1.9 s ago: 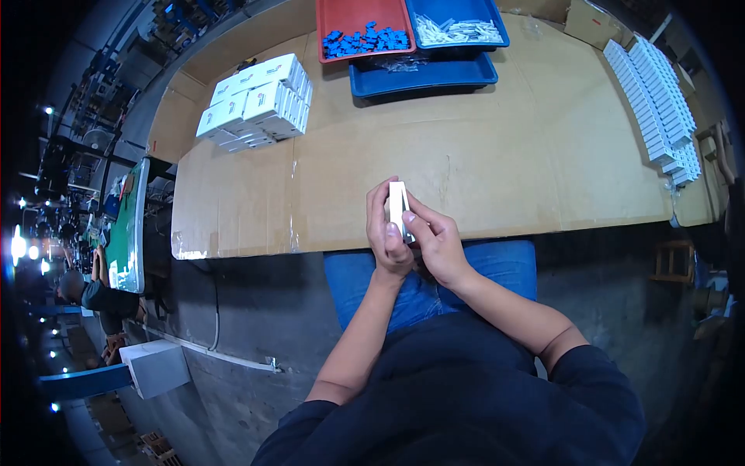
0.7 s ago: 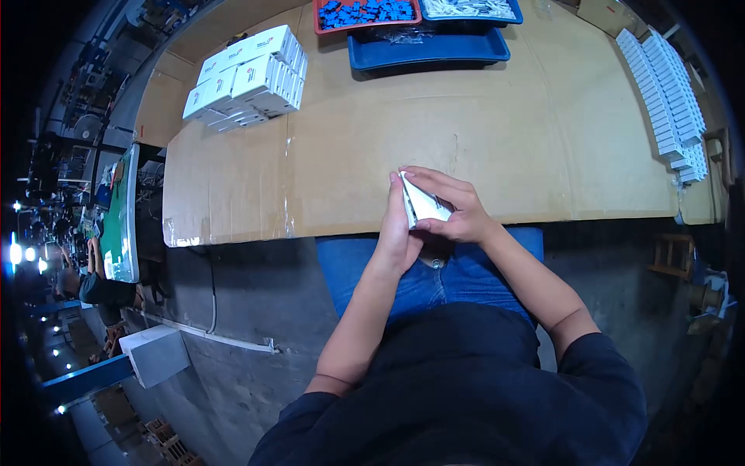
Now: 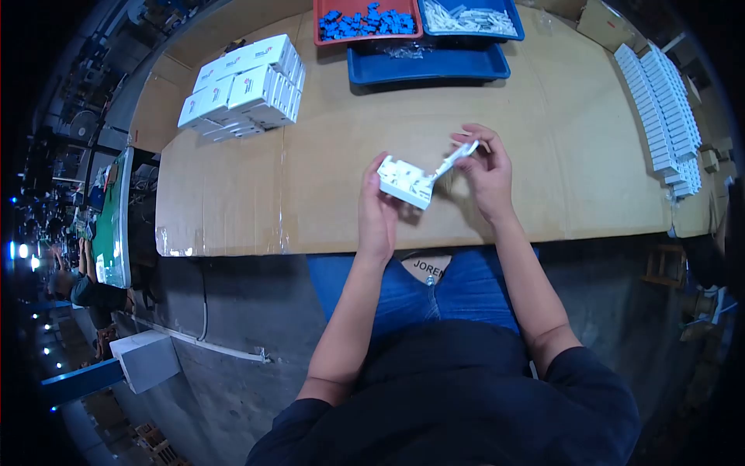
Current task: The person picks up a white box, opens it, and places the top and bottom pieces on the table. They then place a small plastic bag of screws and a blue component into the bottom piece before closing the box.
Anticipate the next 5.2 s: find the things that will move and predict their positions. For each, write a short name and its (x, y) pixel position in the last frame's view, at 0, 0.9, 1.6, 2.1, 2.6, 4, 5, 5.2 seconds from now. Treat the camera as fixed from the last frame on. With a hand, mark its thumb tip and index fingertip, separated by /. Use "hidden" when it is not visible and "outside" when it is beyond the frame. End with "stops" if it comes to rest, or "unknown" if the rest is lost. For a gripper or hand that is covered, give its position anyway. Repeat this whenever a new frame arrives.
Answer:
white plastic box base: (405, 182) (393, 139) stops
white square box lid: (455, 160) (446, 144) stops
small clear plastic bag: hidden hidden (404, 54) (438, 44) (458, 51) (400, 157) (409, 165) (407, 165)
left hand: (372, 175)/(390, 159) (409, 174)/(399, 150) (416, 179)/(399, 154) (415, 181)/(400, 154) (406, 174)/(389, 149) (413, 173)/(404, 168) (409, 174)/(406, 172) (396, 169)/(400, 169)
right hand: (461, 157)/(466, 135) (437, 151)/(443, 129) (412, 62)/(413, 48) (450, 48)/(450, 43) (469, 49)/(463, 44) (413, 164)/(414, 160) (420, 162)/(422, 157) (426, 163)/(424, 152)

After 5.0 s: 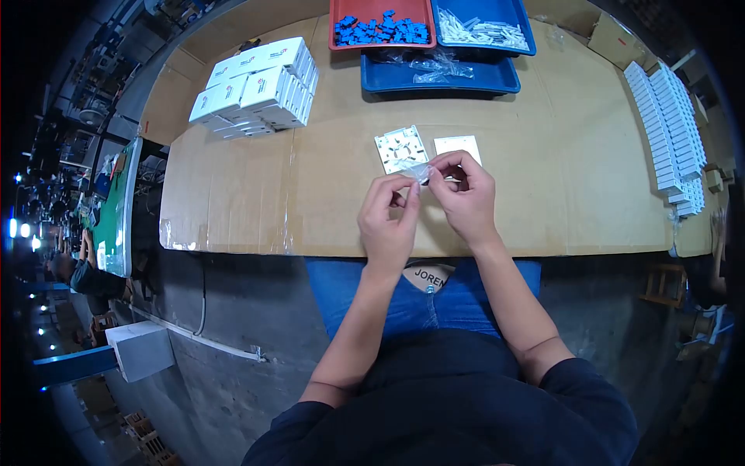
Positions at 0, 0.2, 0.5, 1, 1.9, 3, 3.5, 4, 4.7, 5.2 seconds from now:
small clear plastic bag: (417, 175) (415, 175) (408, 188) (410, 186) (398, 206) (413, 237) (421, 241) (397, 205) (403, 200) (404, 206)
left hand: (415, 184)/(413, 181) (403, 178)/(407, 178) (391, 176)/(398, 174) (390, 181)/(392, 181) (416, 219)/(403, 181) (406, 211)/(428, 227) (415, 214)/(436, 217) (384, 184)/(414, 197) (385, 183)/(416, 195) (388, 183)/(421, 195)
right hand: (428, 172)/(429, 167) (433, 173)/(431, 163) (423, 185)/(419, 172) (422, 177)/(416, 180) (408, 195)/(406, 193) (420, 196)/(408, 205) (422, 214)/(412, 233) (505, 53)/(502, 50) (500, 34)/(496, 28) (440, 163)/(438, 155)

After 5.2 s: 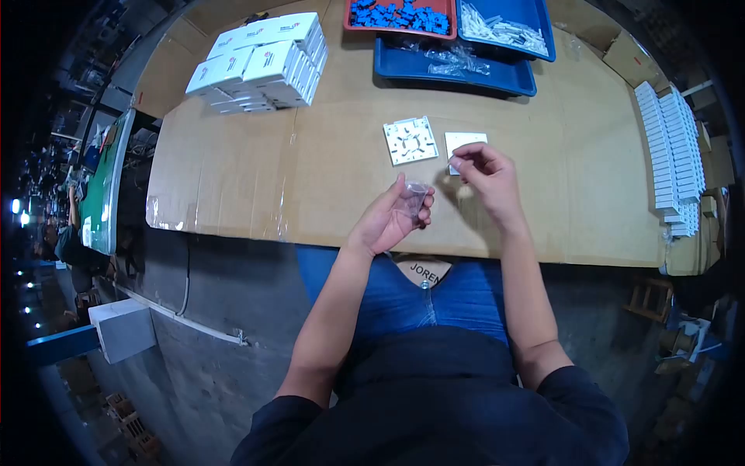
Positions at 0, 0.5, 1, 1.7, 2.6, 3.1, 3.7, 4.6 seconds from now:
small metal screw: (452, 162) (419, 201) hidden hidden hidden hidden hidden hidden
white wall plug: hidden hidden hidden hidden outside (457, 174) (415, 199) (409, 216)
right hand: (454, 160)/(453, 151) (424, 199)/(423, 199) (405, 199)/(407, 210) (506, 49)/(502, 49) (524, 3)/(522, 1) (465, 176)/(460, 164) (428, 194)/(421, 187) (408, 190)/(405, 200)

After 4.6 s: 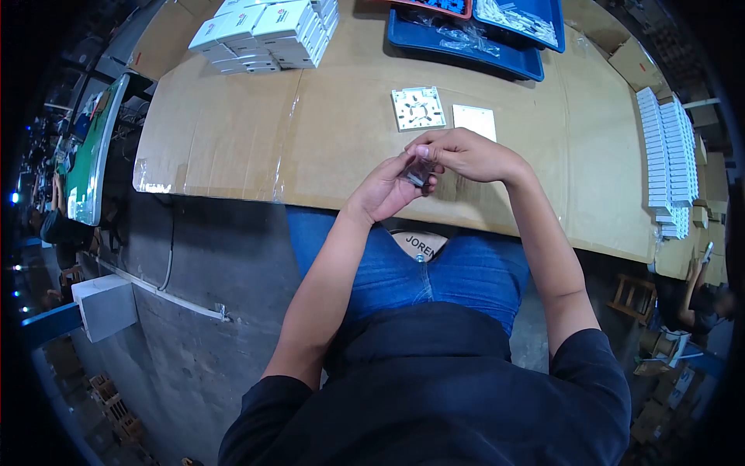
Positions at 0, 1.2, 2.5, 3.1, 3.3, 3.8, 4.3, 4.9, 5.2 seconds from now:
small metal screw: hidden hidden (479, 139) (433, 146) (427, 153) hidden hidden hidden hidden
right hand: (419, 150)/(413, 162) (536, 30)/(533, 27) (483, 136)/(483, 132) (442, 143)/(441, 136) (437, 149)/(432, 143) (427, 154)/(421, 157) (414, 164)/(412, 168) (428, 147)/(419, 151) (505, 44)/(501, 42)

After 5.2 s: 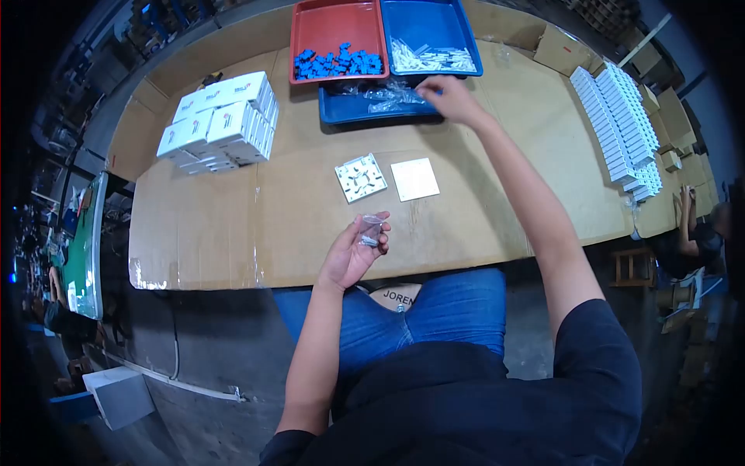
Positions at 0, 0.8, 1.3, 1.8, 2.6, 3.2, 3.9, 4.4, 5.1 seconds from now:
white wall plug: hidden hidden (431, 61) (447, 38) (369, 214) hidden hidden hidden hidden
right hand: (420, 92)/(417, 91) (442, 65)/(436, 59) (438, 65)/(431, 61) (452, 36)/(447, 33) (382, 215)/(377, 211) (365, 227)/(363, 232) (414, 109)/(407, 110) (432, 48)/(423, 44) (434, 39)/(432, 38)

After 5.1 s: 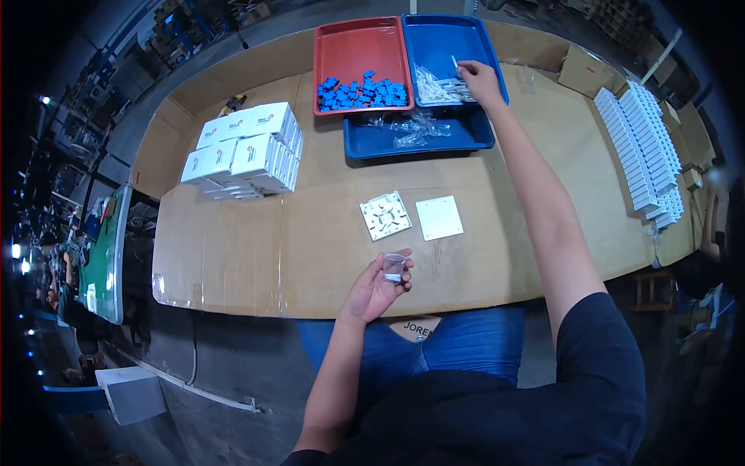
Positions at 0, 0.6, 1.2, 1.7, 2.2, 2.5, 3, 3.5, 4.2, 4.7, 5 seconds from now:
small clear plastic bag: (393, 267) (395, 267) (395, 271) (394, 272) (401, 266) (411, 266) (411, 266) (414, 271) (416, 272) (417, 277) (409, 287)
thin clear splice sleeve: (455, 63) (423, 242) (398, 262) (396, 268) hidden hidden hidden hidden hidden hidden hidden
left hand: (377, 253)/(408, 252) (379, 254)/(408, 251) (381, 258)/(407, 259) (385, 255)/(407, 258) (400, 268)/(413, 265) (401, 264)/(402, 256) (397, 263)/(399, 257) (402, 267)/(402, 261) (408, 272)/(408, 262) (410, 273)/(409, 266) (400, 279)/(401, 277)
right hand: (459, 67)/(457, 66) (437, 239)/(432, 232) (405, 259)/(400, 254) (405, 267)/(400, 264) (409, 264)/(407, 258) (418, 258)/(417, 237) (420, 262)/(420, 254) (423, 263)/(423, 258) (419, 269)/(418, 260) (421, 270)/(421, 266) (414, 279)/(413, 278)

